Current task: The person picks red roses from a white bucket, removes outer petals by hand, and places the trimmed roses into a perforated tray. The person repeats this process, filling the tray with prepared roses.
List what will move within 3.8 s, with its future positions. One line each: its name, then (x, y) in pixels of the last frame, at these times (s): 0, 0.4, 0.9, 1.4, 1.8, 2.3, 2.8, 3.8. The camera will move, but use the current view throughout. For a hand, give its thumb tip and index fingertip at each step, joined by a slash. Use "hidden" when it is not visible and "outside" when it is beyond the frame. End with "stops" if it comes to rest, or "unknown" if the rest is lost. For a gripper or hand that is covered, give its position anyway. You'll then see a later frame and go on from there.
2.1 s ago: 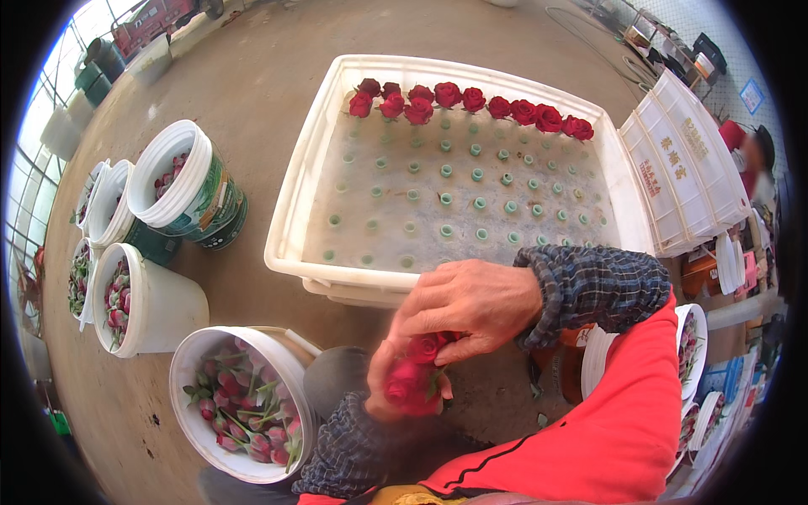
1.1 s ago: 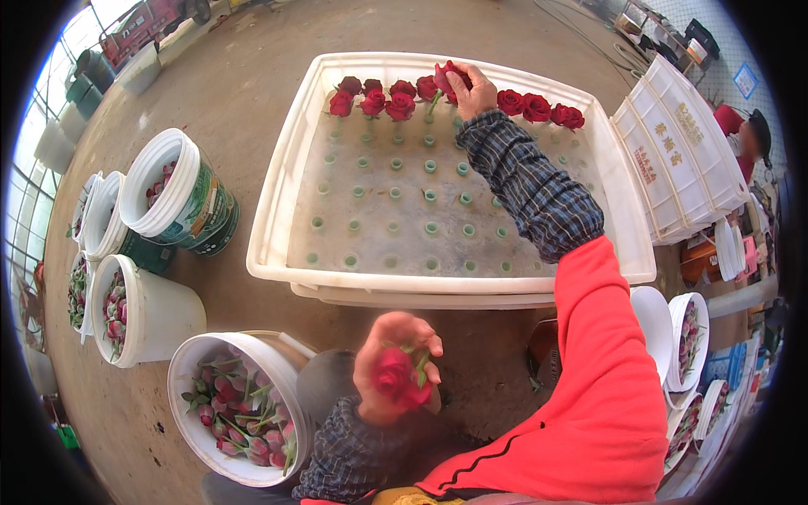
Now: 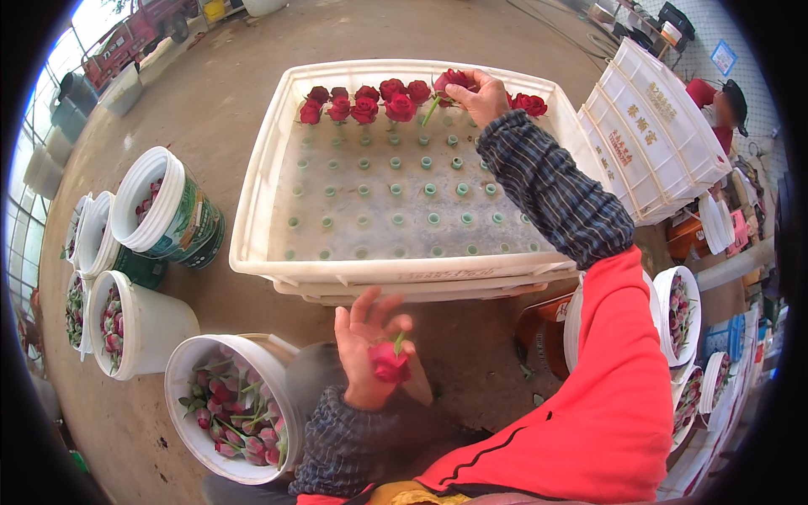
red rose: (454, 85) (444, 88) (445, 85) (426, 112) (426, 112) (426, 112) hidden hidden
red rose: (389, 362) (391, 361) (392, 362) (400, 337) (455, 180) (461, 90) hidden hidden
left hand: (335, 307)/(377, 290) (339, 308)/(378, 295) (340, 309)/(381, 299) (337, 307)/(379, 290) (339, 308)/(384, 284) (354, 307)/(397, 299) (361, 306)/(403, 301) outside/(148, 497)
right hand: (446, 86)/(447, 78) (436, 91)/(447, 80) (440, 87)/(446, 77) (404, 260)/(381, 234) (441, 197)/(434, 187) (452, 89)/(454, 86) (392, 95)/(395, 73) (164, 412)/(167, 416)

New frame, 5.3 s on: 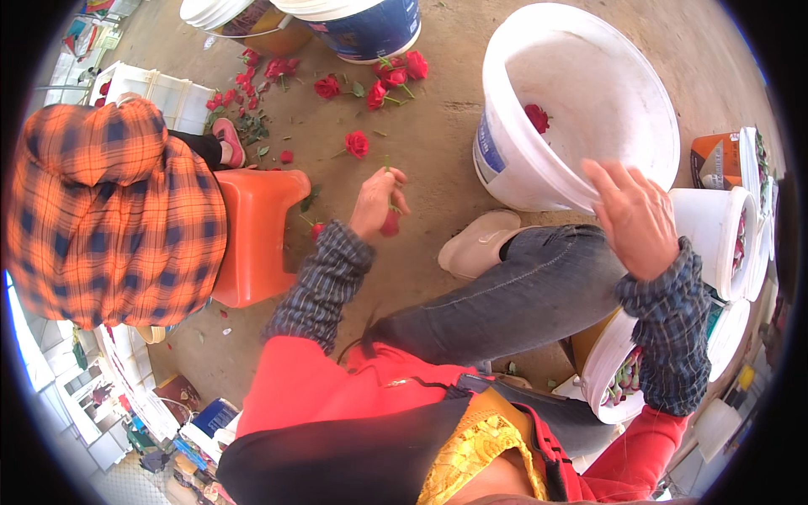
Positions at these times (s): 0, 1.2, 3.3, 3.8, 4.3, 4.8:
red rose: (390, 221) hidden (588, 447) outside (614, 495) (614, 478)
large white bucket: (574, 114) (595, 153) stops
left hand: (389, 171)/(402, 181) (499, 307)/(500, 302) (643, 430)/(637, 435) (590, 497)/(586, 493) (562, 463)/(550, 466) (568, 457)/(555, 461)
right hand: (604, 199)/(597, 173) (516, 302)/(525, 292) (583, 450)/(621, 446) outside (617, 490)/(614, 495) (618, 485)/(613, 492)

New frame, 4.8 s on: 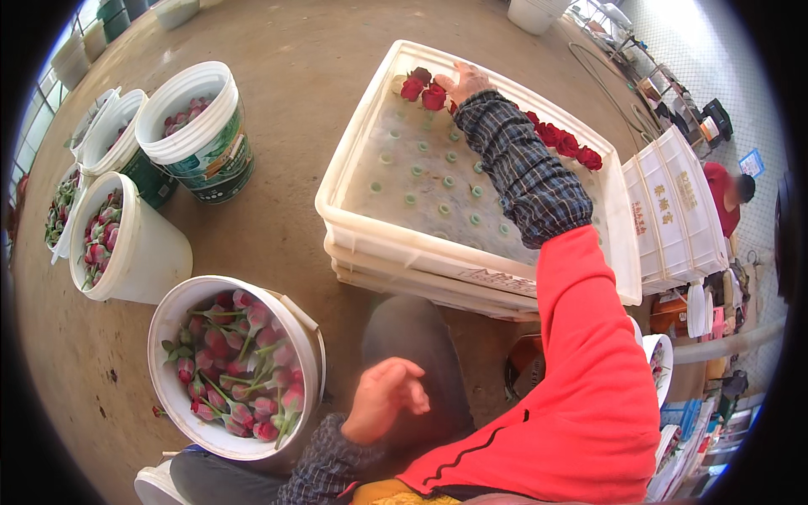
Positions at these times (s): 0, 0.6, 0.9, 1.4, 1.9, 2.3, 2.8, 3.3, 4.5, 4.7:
red rose: hidden hidden hidden (219, 449) outside outside outside outside outside outside
red rose: hidden hidden hidden hidden hidden hidden hidden (159, 373) outside outside
white mesh bud sleeves: hidden hidden hidden (227, 449) outside outside hidden hidden hidden hidden
left hand: (398, 366)/(417, 374) (315, 403)/(334, 402) (230, 454)/(240, 448) (208, 461)/(206, 431) outside outside outside/(204, 498) outside/(199, 486) outside/(208, 503) outside/(206, 498)
right hand: (438, 79)/(456, 70) (257, 315)/(244, 308) (259, 323)/(250, 321) (251, 450)/(241, 441) outside (250, 503)/(252, 504) (190, 315)/(192, 312) (176, 378)/(179, 372) (220, 391)/(215, 390) (234, 395)/(233, 391)

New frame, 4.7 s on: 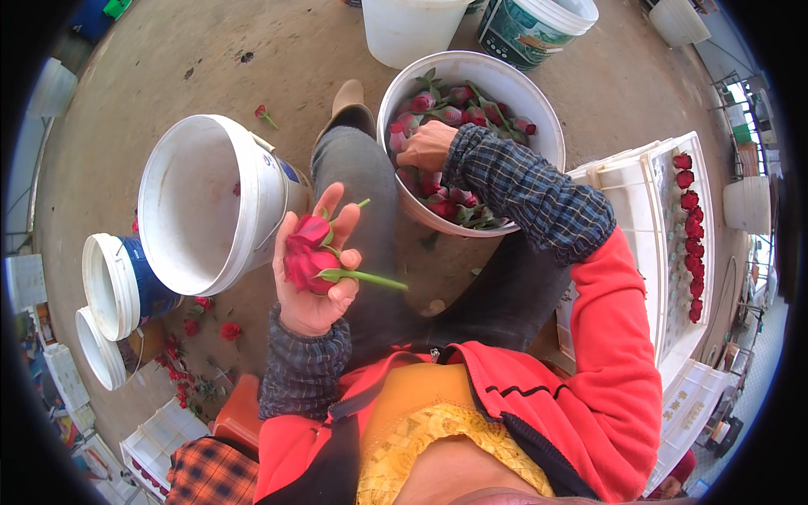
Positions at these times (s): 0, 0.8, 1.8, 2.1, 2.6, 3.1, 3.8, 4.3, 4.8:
red rose: (312, 269) (290, 269) (284, 258) (286, 257) (256, 270) (301, 269) (321, 278) (288, 316) (281, 310)
red rose: (311, 234) (274, 244) (272, 224) (277, 220) (242, 217) (301, 226) (305, 244) (274, 284) (262, 285)
red rose: hidden (305, 227) (312, 213) (306, 214) (267, 217) (339, 195) (343, 239) (318, 280) (308, 281)
red rose: hidden hidden hidden hidden hidden hidden hidden (317, 208) (285, 240)
white mesh bud sleeves: hidden hidden hidden (350, 202) (475, 127) hidden hidden (356, 211) (328, 208)
left hand: (288, 217)/(331, 190) (255, 220)/(287, 204) (256, 208)/(288, 186) (255, 206)/(289, 183) (237, 215)/(261, 187) (277, 214)/(310, 183) (287, 215)/(330, 196) (251, 241)/(309, 193) (244, 241)/(300, 190)
right hand: (415, 162)/(415, 159) (345, 226)/(331, 214) (353, 210)/(358, 203) (364, 205)/(355, 191) (469, 103)/(464, 118) (435, 158)/(433, 156) (442, 157)/(439, 152) (349, 188)/(344, 189) (336, 198)/(340, 193)

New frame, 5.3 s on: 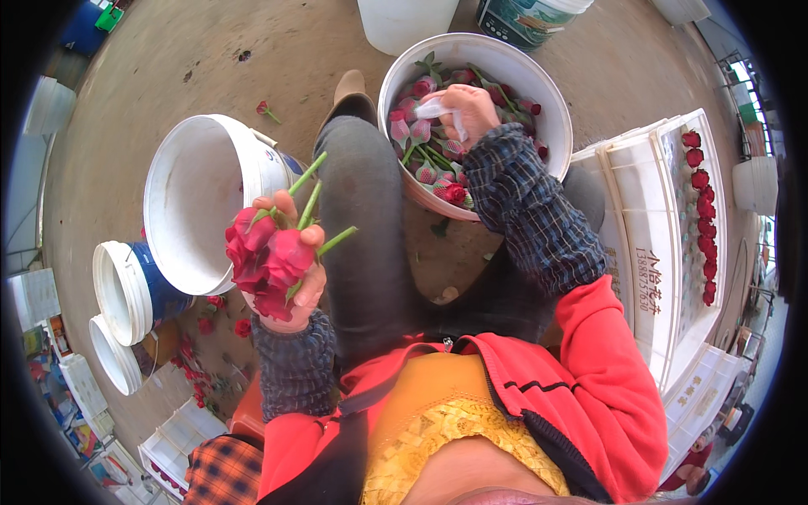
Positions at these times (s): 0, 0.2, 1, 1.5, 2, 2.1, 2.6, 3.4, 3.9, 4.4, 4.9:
red rose: (274, 298) (290, 298) (280, 285) (291, 294) (272, 299) (279, 292) (290, 291) hidden hidden hidden hidden
red rose: (249, 268) (261, 267) (255, 261) (268, 271) (237, 269) (248, 269) (264, 267) hidden hidden hidden hidden
red rose: (289, 255) (307, 250) (298, 247) (311, 261) (274, 258) (290, 253) (315, 258) (315, 298) (323, 299) (293, 323) (341, 175)
red rose: (252, 231) (267, 228) (257, 225) (274, 238) (235, 241) (243, 236) (269, 240) (275, 268) (282, 274) hidden hidden
red rose: hidden hidden (307, 193) (309, 212) (260, 216) (275, 212) (303, 213) (324, 253) (328, 256) (285, 284) (307, 237)
red rose: hidden hidden hidden hidden hidden hidden hidden (325, 206) (316, 212) (270, 235) (371, 80)
white mesh bud sleeves: (438, 112) (424, 125) (357, 189) (338, 213) (405, 196) (448, 141) (422, 156) (366, 189) (367, 205) (368, 216) hidden
left hand: (228, 242)/(260, 198) (242, 239)/(273, 190) (232, 226)/(267, 185) (245, 228)/(292, 191) (230, 240)/(253, 196) (231, 234)/(256, 199) (251, 218)/(272, 194) (258, 218)/(310, 186) (276, 222)/(320, 186) (236, 251)/(265, 214) (340, 121)/(395, 91)
right hand: (441, 101)/(441, 106) (401, 144)/(412, 128) (334, 213)/(331, 183) (369, 223)/(359, 214) (416, 192)/(420, 191) (445, 151)/(442, 147) (417, 137)/(432, 133) (344, 211)/(330, 185) (359, 219)/(358, 214) (406, 224)/(415, 217) (665, 402)/(663, 403)

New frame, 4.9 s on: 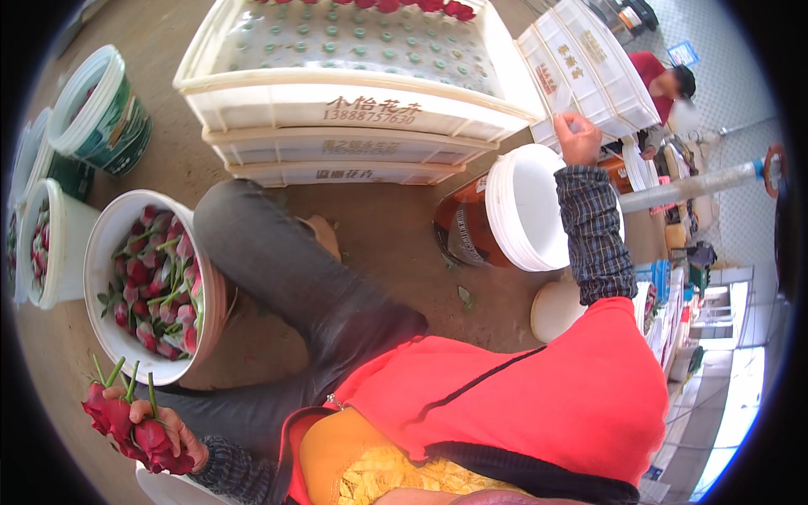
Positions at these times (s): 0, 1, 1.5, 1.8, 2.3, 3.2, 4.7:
red rose: hidden (183, 446) (188, 442) hidden hidden (388, 53) (371, 69)
red rose: (155, 441) (165, 420) (168, 414) (163, 418) (311, 311) (424, 37) (399, 54)
red rose: (202, 464) (132, 403) (135, 400) (129, 395) (307, 256) hidden hidden
red rose: (101, 404) (120, 401) (124, 403) (117, 393) (281, 209) outside (406, 10)
white mesh bud sleeve: hidden hidden hidden (133, 302) (554, 207) hidden hidden
left hand: (124, 431)/(106, 386) (133, 434)/(119, 387) (135, 429)/(123, 388) (131, 423)/(119, 384) (231, 233)/(296, 205) outside/(416, 2) (356, 17)/(391, 29)
right hand: (548, 117)/(550, 119) (163, 272)/(159, 274) (165, 315)/(162, 314) (150, 281)/(154, 271) (563, 209)/(570, 201) outside (446, 5)/(448, 3)

